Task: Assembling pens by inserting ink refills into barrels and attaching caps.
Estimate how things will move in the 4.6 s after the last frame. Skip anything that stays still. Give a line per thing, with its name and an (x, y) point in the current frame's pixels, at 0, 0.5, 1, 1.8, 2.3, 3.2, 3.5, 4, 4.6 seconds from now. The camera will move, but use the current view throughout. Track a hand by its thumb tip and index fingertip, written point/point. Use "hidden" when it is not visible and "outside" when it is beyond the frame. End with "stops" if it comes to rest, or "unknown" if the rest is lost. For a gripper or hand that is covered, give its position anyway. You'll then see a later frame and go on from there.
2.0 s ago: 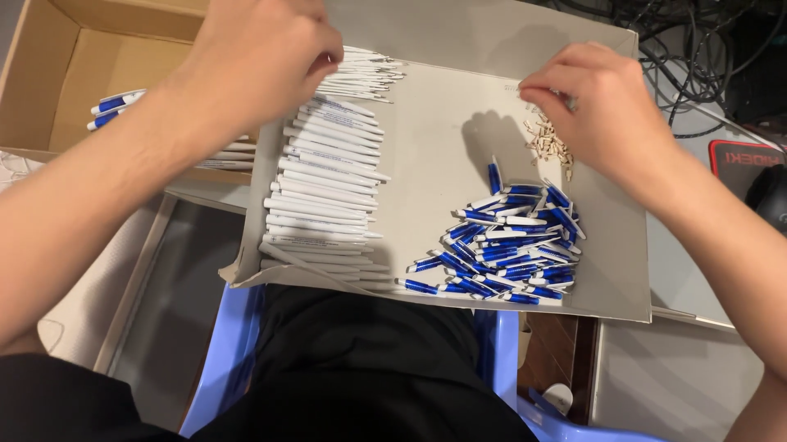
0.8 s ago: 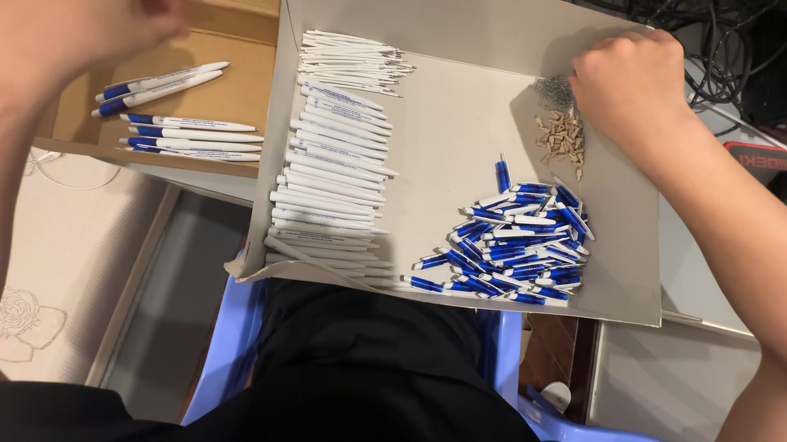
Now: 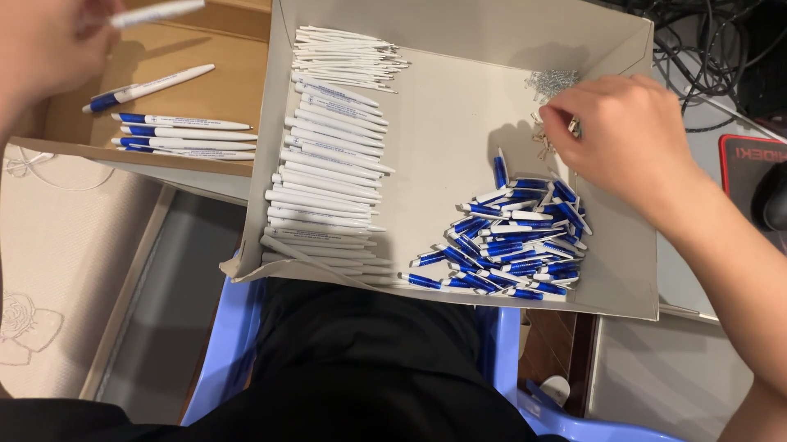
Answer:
white pen barrel: (160, 11) (461, 154) (470, 196) (475, 192) (475, 200) (472, 196) (478, 194) stops
blue pen cap with white clip: (240, 121) (412, 157) (415, 192) (418, 189) (418, 202) (420, 192) stops
left hand: (114, 30)/(111, 22) (362, 164)/(407, 139) (412, 211)/(425, 191) (412, 196)/(412, 181) (417, 213)/(410, 225) (415, 198)/(427, 187) stops
right hand: (558, 106)/(563, 122) (514, 171)/(499, 120) (496, 203)/(486, 210) (497, 196)/(491, 208) (494, 195)/(487, 205) (493, 188)/(485, 197) (492, 201)/(491, 189) (488, 205)/(487, 195) (488, 209)/(484, 198)

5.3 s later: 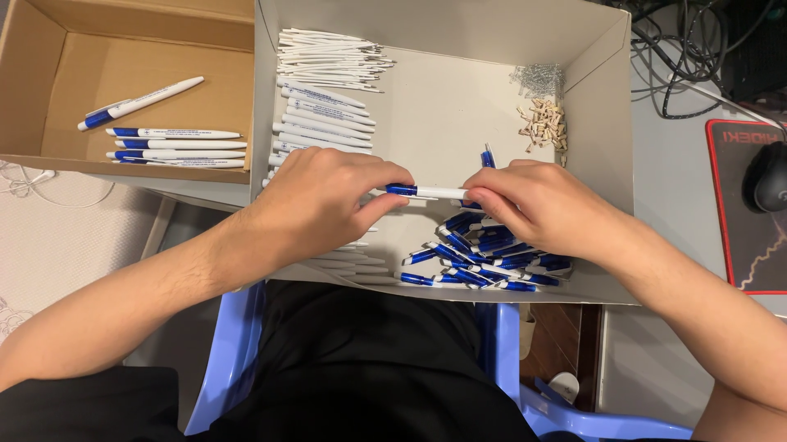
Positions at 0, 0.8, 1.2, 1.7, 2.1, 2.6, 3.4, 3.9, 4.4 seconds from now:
white pen barrel: (450, 193) (461, 193) (462, 194) (463, 182) (458, 185) (476, 166) (543, 147) (533, 158) (531, 143)
blue pen cap with white clip: (400, 190) (399, 191) (402, 192) (411, 187) (404, 191) (397, 166) (433, 159) (463, 169) (449, 167)
left hand: (397, 199)/(408, 189) (397, 199)/(409, 190) (398, 201)/(411, 191) (392, 179)/(384, 200) (395, 164)/(359, 211) (394, 174)/(399, 167) (426, 171)/(434, 151) (447, 170)/(482, 169) (436, 167)/(444, 157)
right hand: (474, 187)/(473, 201) (470, 206)/(466, 194) (474, 200)/(469, 194) (475, 185)/(464, 181) (475, 184)/(460, 178) (484, 177)/(484, 169) (499, 156)/(473, 173) (479, 182)/(457, 197) (493, 178)/(474, 180)

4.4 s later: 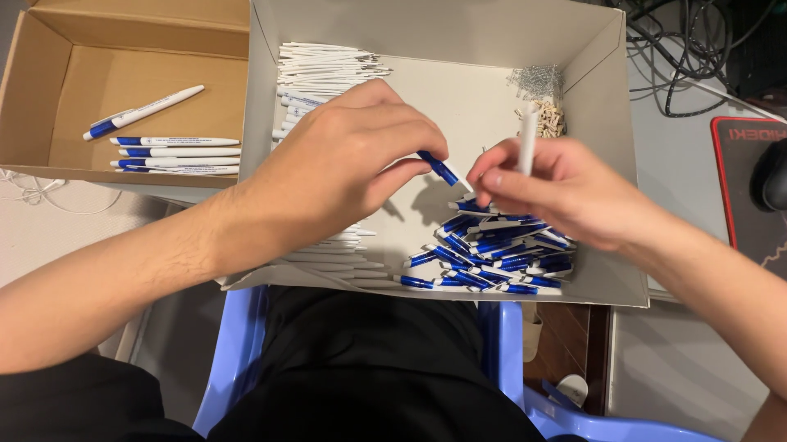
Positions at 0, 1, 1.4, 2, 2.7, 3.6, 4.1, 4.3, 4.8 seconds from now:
white pen barrel: (526, 145) (558, 85) (540, 80) (471, 113) (391, 92) (399, 109) (414, 128) (427, 129) (438, 139)
blue pen cap with white clip: (443, 171) (496, 217) hidden hidden hidden hidden hidden hidden hidden
left hand: (429, 171)/(436, 161) (450, 246)/(439, 241) (453, 227)/(442, 217) (441, 120)/(445, 121) (358, 100)/(358, 99) (363, 113)/(370, 107) (389, 137)/(390, 121) (371, 130)/(379, 124) (377, 138)/(377, 136)
right hand: (489, 181)/(471, 183) (549, 98)/(552, 91) (535, 90)/(563, 105) (470, 148)/(452, 106) (539, 84)/(508, 90) (535, 125)/(546, 143) (446, 144)/(434, 133) (458, 138)/(448, 131) (467, 145)/(458, 140)

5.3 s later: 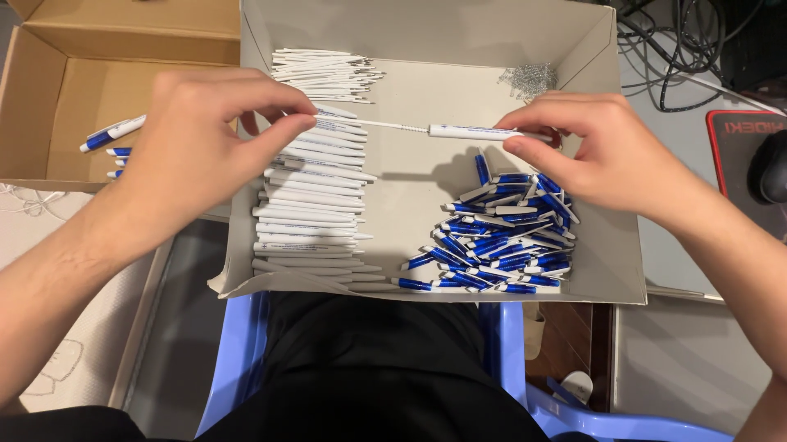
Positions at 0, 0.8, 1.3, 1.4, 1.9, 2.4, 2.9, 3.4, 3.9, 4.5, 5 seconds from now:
white pen barrel: (480, 133) (483, 111) (516, 81) (515, 83) (478, 63) (402, 144) (319, 174) hidden hidden hidden hidden
thin white ink refill: (366, 123) (388, 102) hidden hidden hidden hidden hidden hidden hidden hidden hidden
white pen barrel: (163, 150) (163, 150) (163, 150) (163, 150) (163, 150) (163, 150) (163, 150) (185, 150) (197, 151) (190, 77) (423, 155)
left hand: (309, 115)/(308, 124) (334, 92)/(332, 85) (233, 43)/(249, 56) (245, 39)/(258, 51) (366, 96)/(347, 81) (374, 155)/(360, 144) (248, 174)/(247, 190) (233, 83)/(233, 76) (183, 170)/(191, 150) (181, 84)/(179, 81) (402, 173)/(415, 157)
right hand: (508, 141)/(496, 136) (474, 115)/(468, 118) (561, 62)/(537, 61) (564, 59)/(540, 62) (497, 79)/(500, 49) (426, 157)/(406, 121) (437, 162)/(424, 148) (442, 158)/(430, 150) (439, 160)/(430, 155) (441, 152)/(433, 148) (441, 166)/(424, 135)

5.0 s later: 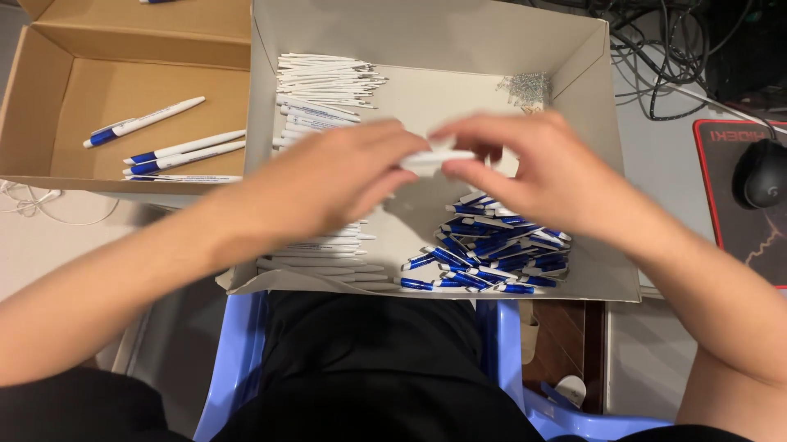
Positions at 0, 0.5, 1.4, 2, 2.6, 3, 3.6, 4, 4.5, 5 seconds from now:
white pen barrel: (437, 158) (434, 174) (444, 178) (444, 177) (447, 176) (449, 183) (450, 190) stops
blue pen cap with white clip: hidden (380, 178) (395, 180) (395, 182) (393, 177) (391, 185) (393, 191) stops
left hand: (410, 177)/(421, 162) (398, 187)/(401, 178) (399, 191)/(403, 183) (396, 195)/(398, 173) (394, 185)/(400, 173) (392, 196)/(401, 186) (391, 203)/(402, 191) stops
right hand: (447, 170)/(431, 140) (469, 181)/(455, 176) (477, 177)/(478, 192) (479, 171)/(481, 192) (471, 178)/(467, 188) (471, 188)/(471, 181) (469, 196)/(471, 188) (467, 196)/(470, 189) (467, 197)/(464, 192) (464, 203)/(462, 193)

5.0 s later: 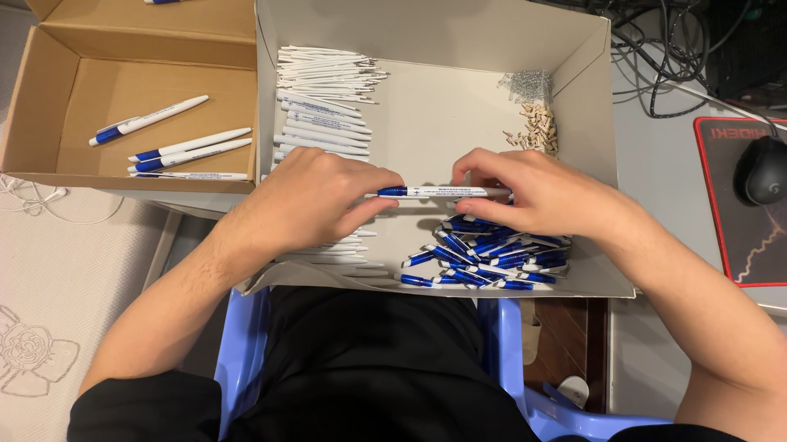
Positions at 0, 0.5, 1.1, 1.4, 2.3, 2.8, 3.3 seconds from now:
white pen barrel: (450, 192) (450, 192) (451, 182) (451, 180) (452, 174) (466, 163) (458, 174)
blue pen cap with white clip: (391, 192) (391, 193) (397, 187) (399, 185) (390, 178) (378, 167) (377, 180)
left hand: (390, 205)/(400, 192) (391, 205)/(400, 192) (392, 194)/(396, 188) (386, 184)/(389, 190) (394, 187)/(397, 178) (377, 180)/(384, 173) (408, 207)/(403, 176)
right hand: (461, 201)/(459, 191) (462, 197)/(453, 191) (466, 189)/(458, 183) (467, 185)/(459, 179) (470, 179)/(460, 171) (476, 172)/(466, 163) (467, 183)/(463, 175)

